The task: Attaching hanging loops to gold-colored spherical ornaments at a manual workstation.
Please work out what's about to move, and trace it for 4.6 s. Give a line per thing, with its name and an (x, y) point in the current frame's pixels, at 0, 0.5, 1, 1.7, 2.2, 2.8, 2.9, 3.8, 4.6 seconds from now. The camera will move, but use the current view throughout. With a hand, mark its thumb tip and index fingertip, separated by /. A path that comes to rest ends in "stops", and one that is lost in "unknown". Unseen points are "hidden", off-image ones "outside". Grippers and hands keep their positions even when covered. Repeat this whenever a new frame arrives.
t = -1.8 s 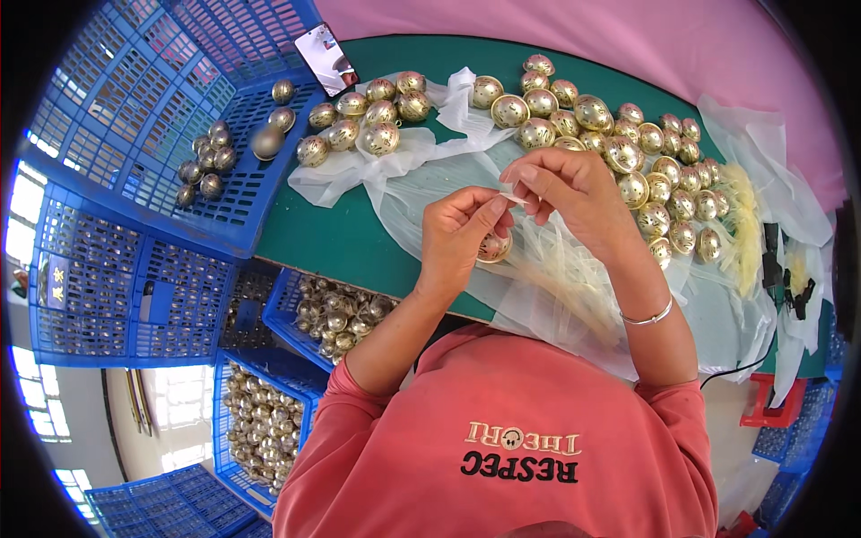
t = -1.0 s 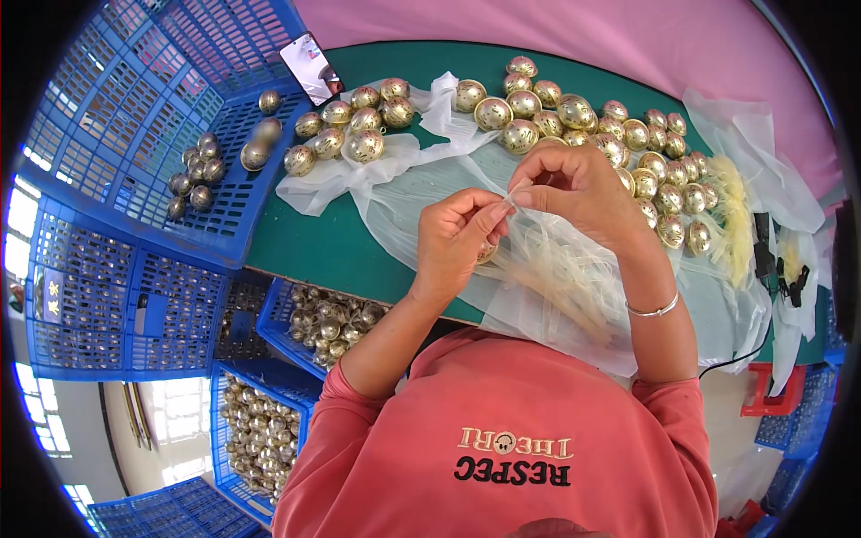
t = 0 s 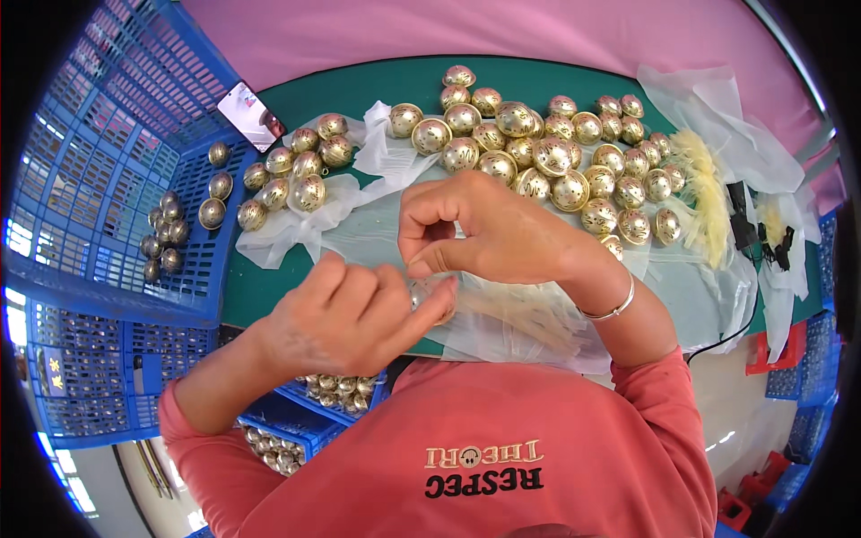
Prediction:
gold perforated ball ornament: (433, 301) (382, 310) (370, 279) (352, 310) (334, 321) (348, 302) (351, 300) (355, 355) (336, 388)
sheer cream ribbon loop: (414, 285) (371, 275) (365, 263) (348, 291) (323, 288) (360, 265) (366, 258) (371, 298) (368, 350)
left hand: (397, 286)/(413, 273) (365, 289)/(370, 272) (361, 272)/(357, 262) (351, 299)/(352, 292) (316, 284)/(324, 283) (357, 264)/(348, 247) (362, 262)/(356, 240) (364, 320)/(375, 321) (349, 380)/(355, 386)
right hand: (420, 273)/(426, 261) (378, 268)/(388, 263) (375, 265)/(376, 258) (356, 294)/(359, 288) (338, 278)/(335, 262) (360, 254)/(362, 263) (367, 245)/(367, 257) (370, 282)/(365, 276) (393, 332)/(395, 327)

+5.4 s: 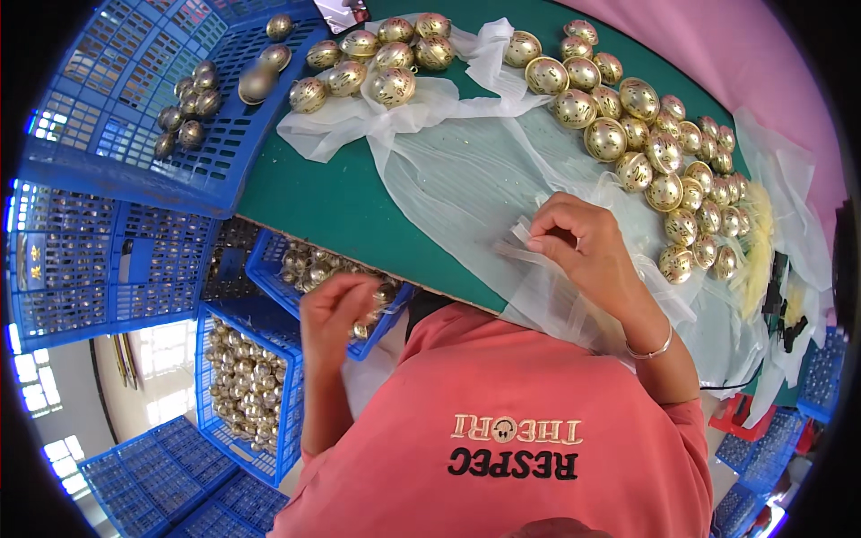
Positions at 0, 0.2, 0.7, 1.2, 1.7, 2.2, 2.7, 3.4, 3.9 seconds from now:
gold perforated ball ornament: (435, 52) (435, 52) (435, 52) (435, 52) (439, 40) (445, 26) (490, 209) stops
sheer cream ribbon loop: (521, 234) (524, 242) (559, 221) (640, 165) (685, 133) (596, 134) (534, 195) (519, 193) (517, 193)
sheer cream ribbon strip: hidden hidden hidden (518, 203) (460, 282) stops
left hand: (372, 293)/(376, 279) (506, 274)/(510, 216) (559, 237)/(559, 214) (516, 206)/(515, 197) (448, 15)/(468, 6) (443, 18)/outside (493, 199)/(498, 166) (492, 185)/(496, 163) (493, 191)/(498, 167)
right hand: (537, 244)/(541, 240) (544, 251)/(546, 246) (571, 230)/(578, 234) (661, 143)/(644, 161) (698, 132)/(689, 150) (611, 135)/(606, 152) (537, 212)/(541, 217) (528, 195)/(533, 197) (524, 196)/(530, 198)

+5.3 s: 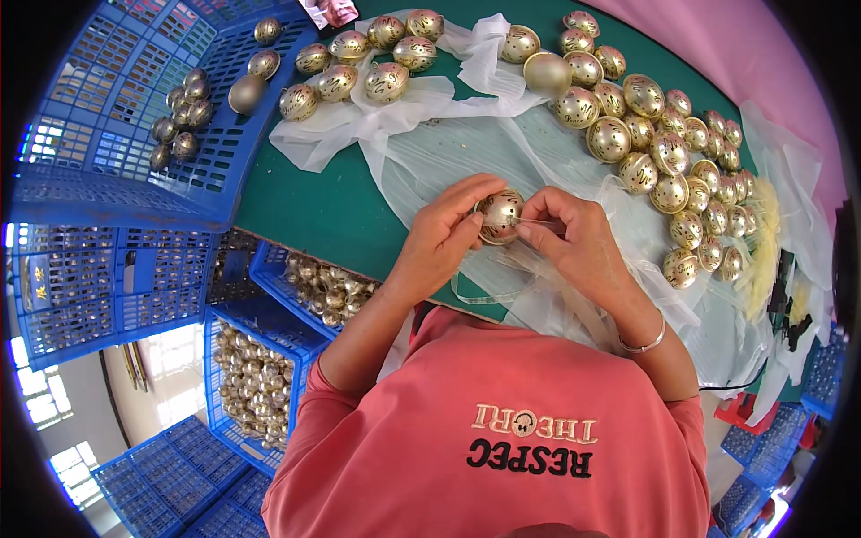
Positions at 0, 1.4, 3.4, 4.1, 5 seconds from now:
gold perforated ball ornament: (499, 217) hidden (553, 276) (545, 277) (525, 282)
sheer cream ribbon loop: (509, 221) (576, 230) (591, 225) (598, 220) (548, 241)
left hand: (483, 218)/(495, 182) (537, 241)/(556, 214) (591, 235)/(592, 245) (587, 229)/(593, 224) (530, 251)/(538, 240)
right hand: (525, 230)/(531, 229) (560, 253)/(543, 255) (604, 240)/(605, 220) (613, 220)/(624, 215) (575, 243)/(603, 233)

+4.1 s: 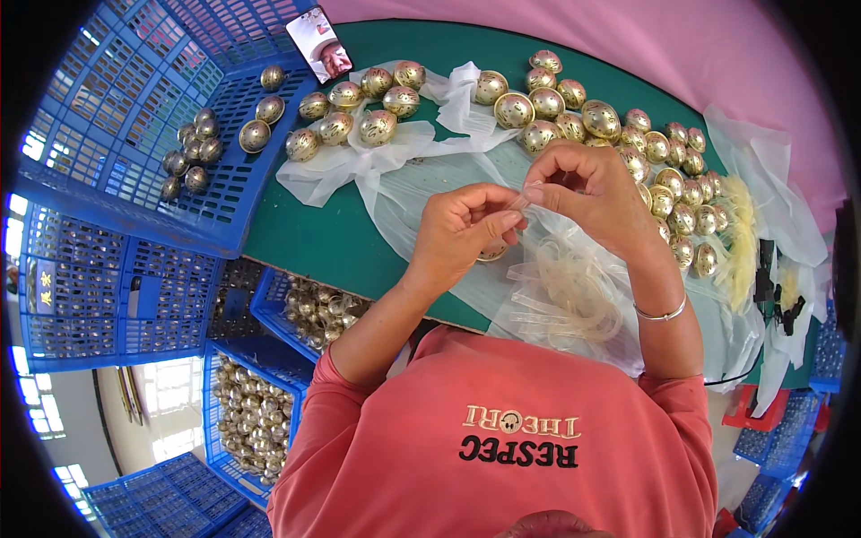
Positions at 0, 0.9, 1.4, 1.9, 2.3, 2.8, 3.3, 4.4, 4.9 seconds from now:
gold perforated ball ornament: (490, 245) (473, 247) (472, 258) (463, 230) (448, 210) (464, 245) (469, 247) (491, 263) (490, 244)
sheer cream ribbon loop: (522, 200) (485, 216) (458, 241) (463, 197) (426, 190) (448, 217) (465, 223) (490, 226) (517, 201)
left hand: (517, 209)/(523, 207) (478, 229)/(484, 222) (438, 237)/(467, 233) (456, 219)/(453, 211) (428, 206)/(425, 189) (451, 228)/(450, 218) (467, 230)/(468, 223) (492, 218)/(486, 220) (522, 210)/(512, 178)
right hand: (527, 195)/(540, 193) (499, 210)/(515, 200) (468, 221)/(484, 210) (459, 179)/(473, 173) (441, 198)/(455, 188) (465, 221)/(463, 209) (480, 227)/(481, 219) (501, 222)/(499, 216) (530, 180)/(519, 195)

